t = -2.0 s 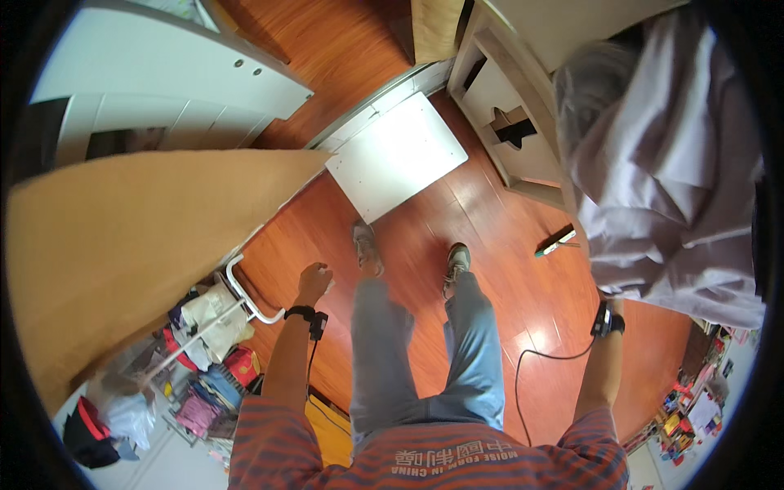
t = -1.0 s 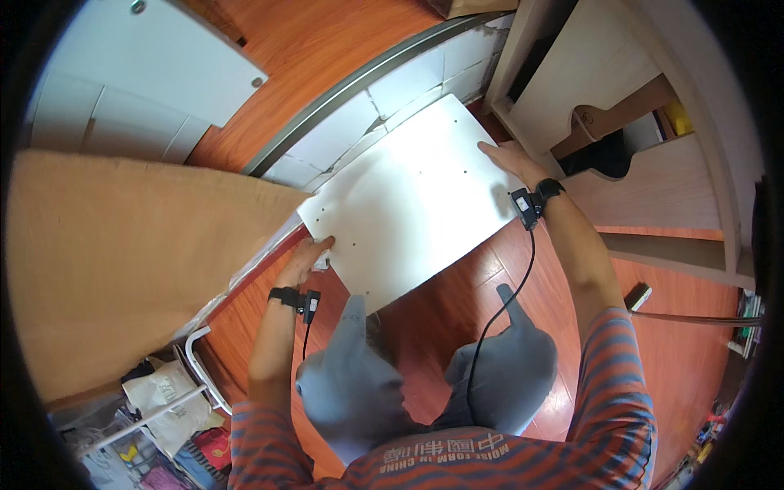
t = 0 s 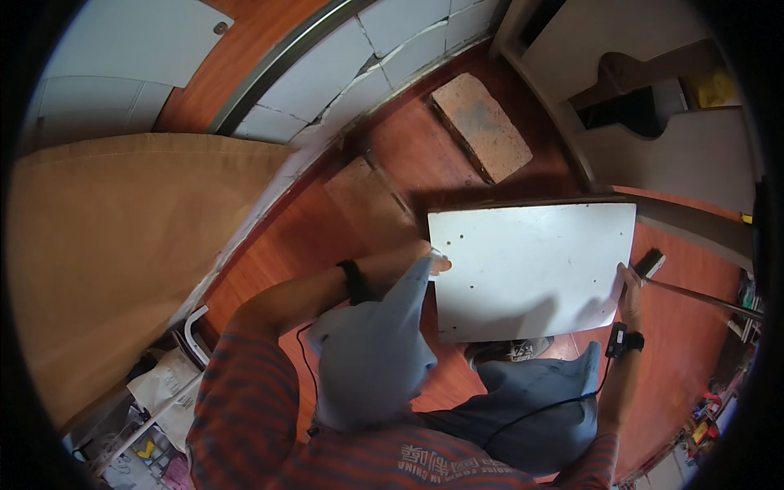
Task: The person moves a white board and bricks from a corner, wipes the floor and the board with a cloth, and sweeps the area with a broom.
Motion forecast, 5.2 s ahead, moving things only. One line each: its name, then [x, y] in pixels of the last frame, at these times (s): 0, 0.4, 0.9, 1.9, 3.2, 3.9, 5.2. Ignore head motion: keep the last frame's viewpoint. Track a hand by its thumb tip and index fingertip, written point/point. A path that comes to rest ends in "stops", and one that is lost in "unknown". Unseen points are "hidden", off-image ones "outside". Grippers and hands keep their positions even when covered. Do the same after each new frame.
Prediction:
white board: [532, 271] [523, 276] [516, 288] [509, 265] [509, 265] [503, 301] [561, 328]
brick stack with dark stains: [481, 127] [481, 127] [481, 127] [497, 108] stops
plain orange brick stack: [371, 206] [371, 206] [371, 206] [371, 206] [384, 227] [382, 239] [384, 242]
small crumpled white cloth: [436, 263] hidden hidden [475, 139] [385, 271] [348, 268] [374, 471]
left hand: [446, 268]/[438, 277] [445, 286]/[434, 295] [436, 310]/[435, 315] [479, 113]/[472, 129] [387, 252]/[386, 256] [360, 250]/[351, 242] [381, 463]/[377, 437]
right hand: [622, 267]/[613, 266] [611, 258]/[604, 259] [592, 262]/[589, 267] [533, 136]/[521, 143] [397, 233]/[410, 211] [492, 271]/[481, 249] [542, 334]/[542, 311]

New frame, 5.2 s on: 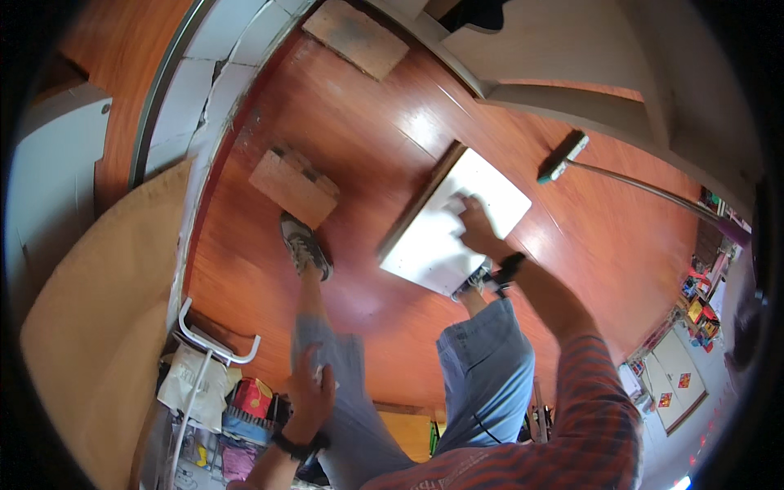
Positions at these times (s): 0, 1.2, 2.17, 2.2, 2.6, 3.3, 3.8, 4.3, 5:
white board: [453, 223] [397, 299] stops
broom with teal bristles: [625, 179] [455, 275] [343, 195] [340, 196] [315, 163] [292, 191] [356, 195] [389, 171] [357, 152]
small crumpled white cloth: [323, 375] [266, 407] [238, 419] [238, 419] hidden hidden hidden hidden hidden
left hand: [327, 367]/[316, 347] [270, 398]/[265, 387] [241, 416]/[244, 411] [242, 417]/[244, 412] [254, 425]/[255, 419] [293, 439]/[292, 434] [303, 443]/[305, 437] [297, 436]/[299, 430] [288, 436]/[292, 430]
right hand: [458, 228]/[452, 207] [458, 369]/[468, 359] [341, 304]/[346, 277] [336, 305]/[343, 278] [304, 250]/[306, 251] [327, 271]/[329, 275] [408, 268]/[408, 270] [436, 253]/[432, 259] [375, 278]/[377, 296]

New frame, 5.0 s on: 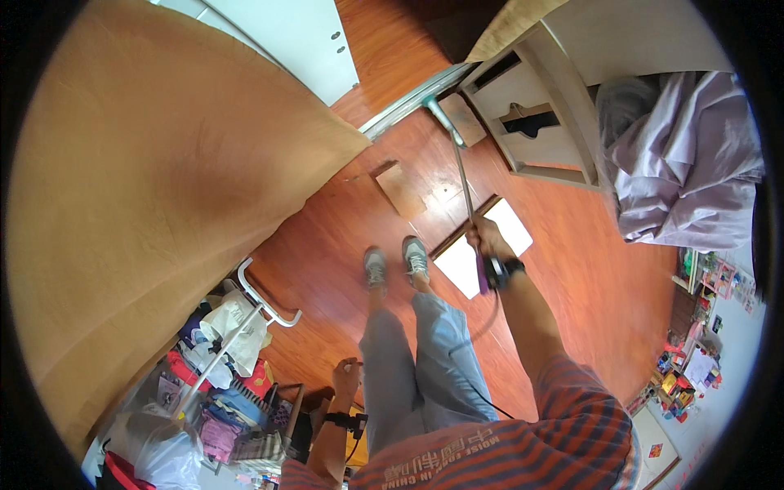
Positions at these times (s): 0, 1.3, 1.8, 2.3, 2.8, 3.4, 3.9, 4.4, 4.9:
broom with teal bristles: [463, 174] [434, 186] [442, 165] [418, 186] [352, 221] [346, 244] [454, 202] [489, 194] [508, 248]
small crumpled white cloth: hidden hidden hidden hidden hidden hidden hidden [352, 352] [334, 302]
left hand: [354, 360]/[356, 357] [354, 364]/[354, 364] [362, 362]/[364, 361] [366, 371]/[368, 370] [324, 378]/[325, 376] [325, 380]/[326, 377] [334, 370]/[336, 367] [349, 347]/[351, 345] [341, 291]/[340, 288]
right hand: [471, 225]/[473, 231] [455, 236]/[451, 240] [478, 214]/[476, 220] [450, 217]/[442, 219] [352, 246]/[348, 249] [376, 298]/[374, 304] [479, 242]/[480, 243] [524, 248]/[525, 247] [543, 312]/[543, 308]

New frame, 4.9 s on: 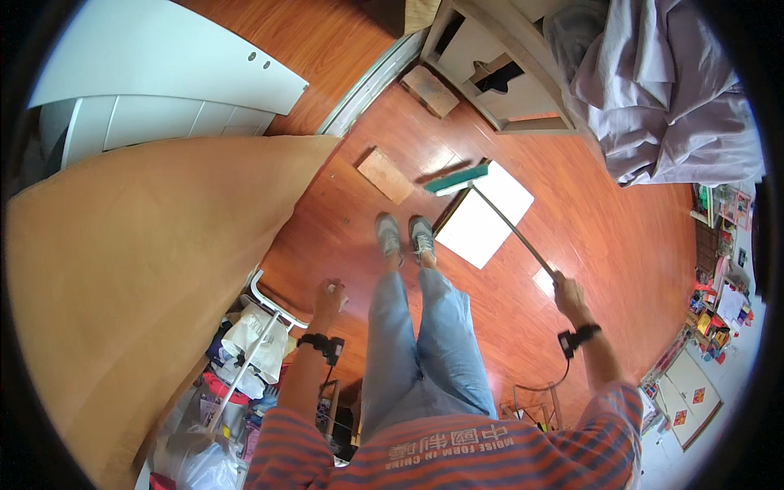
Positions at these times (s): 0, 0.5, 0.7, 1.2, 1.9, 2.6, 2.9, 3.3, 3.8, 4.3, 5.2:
plain orange brick stack: [385, 175] [385, 175] [385, 175] [385, 175] [385, 175] [388, 174] [384, 156] [384, 150] stops
broom with teal bristles: [501, 217] [528, 215] [475, 181] [539, 218] [540, 231] stops
small crumpled white cloth: [339, 298] [346, 247] [368, 233] [376, 208] [380, 201] [392, 198] [391, 180] [389, 176] [378, 175] [377, 175] [392, 205]
left hand: [343, 287]/[343, 284] [348, 238]/[345, 239] [370, 225]/[365, 226] [381, 196]/[378, 197] [381, 189]/[380, 193] [393, 185]/[392, 185] [387, 169]/[387, 171] [385, 163]/[386, 166] [378, 160]/[379, 167] [377, 160]/[378, 164] [398, 193]/[395, 191]
right hand: [554, 278]/[554, 272] [560, 319]/[564, 310] [530, 264]/[532, 253] [564, 300]/[567, 294] [500, 186]/[502, 175] [410, 181]/[415, 175] [405, 163]/[409, 158] [402, 156]/[407, 152] [395, 154]/[401, 150] [405, 142]/[413, 135] [449, 118]/[467, 91]

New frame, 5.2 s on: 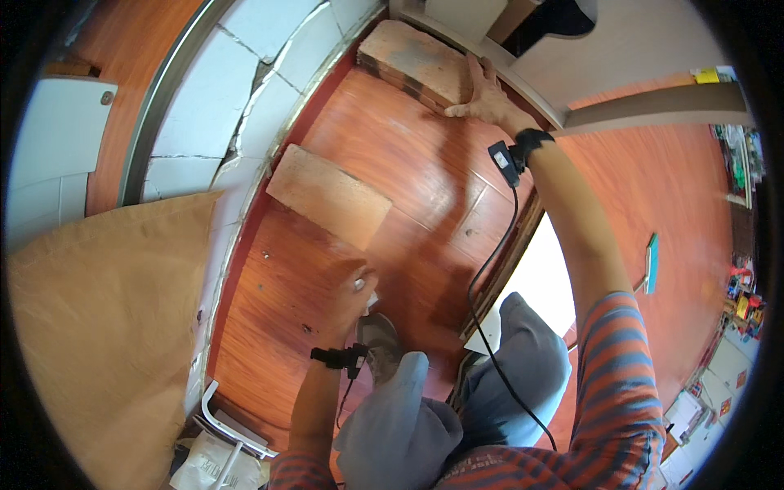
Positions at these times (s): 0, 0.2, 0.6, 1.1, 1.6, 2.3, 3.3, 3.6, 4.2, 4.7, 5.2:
white board: [533, 272] [533, 272] [554, 276] [545, 278] [505, 252] [349, 103] [378, 122] [403, 137] [407, 118] [400, 120] [396, 125]
small crumpled white cloth: [369, 298] [394, 301] [470, 298] [474, 278] [371, 199] [298, 234] [286, 230] [280, 229] [278, 231] [271, 232] [280, 231]
left hand: [374, 275]/[370, 267] [405, 284]/[402, 279] [488, 296]/[476, 274] [487, 282]/[471, 263] [399, 207]/[387, 202] [310, 217]/[299, 226] [285, 196]/[291, 207] [279, 193]/[283, 206] [275, 195]/[282, 213] [269, 194]/[274, 214] [274, 192]/[280, 215]
right hand: [451, 112]/[475, 56] [535, 148]/[553, 119] [582, 288]/[571, 284] [578, 284]/[565, 279] [554, 241]/[536, 233] [475, 135]/[462, 134] [440, 131]/[432, 127] [426, 114]/[424, 118] [421, 118]/[421, 128] [419, 106]/[451, 117] [438, 142]/[416, 145]

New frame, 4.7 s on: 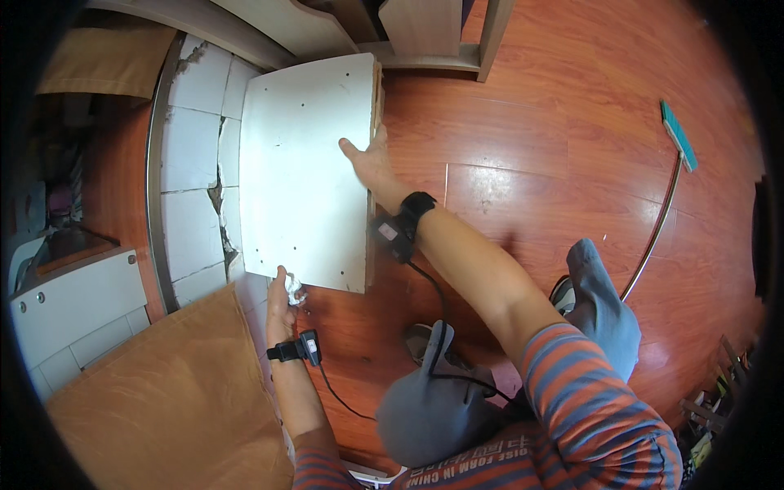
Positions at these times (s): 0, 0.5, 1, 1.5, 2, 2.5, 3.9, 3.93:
plain orange brick stack: hidden hidden hidden hidden [334, 266] [345, 250] [365, 257] [367, 257]
small crumpled white cloth: [295, 290] [300, 287] [305, 295] [294, 271] [308, 256] [320, 256] [332, 258] [332, 257]
left hand: [280, 264]/[291, 276] [280, 261]/[295, 275] [281, 269]/[304, 270] [267, 261]/[290, 255] [278, 252]/[297, 241] [304, 261]/[296, 252] [312, 245]/[305, 237] [313, 245]/[307, 236]
right hand: [338, 141]/[384, 126] [386, 153]/[374, 165] [380, 198]/[372, 213] [382, 199]/[373, 202] [372, 194]/[363, 197] [373, 201]/[362, 208] [382, 205]/[371, 208] [385, 205]/[375, 207]

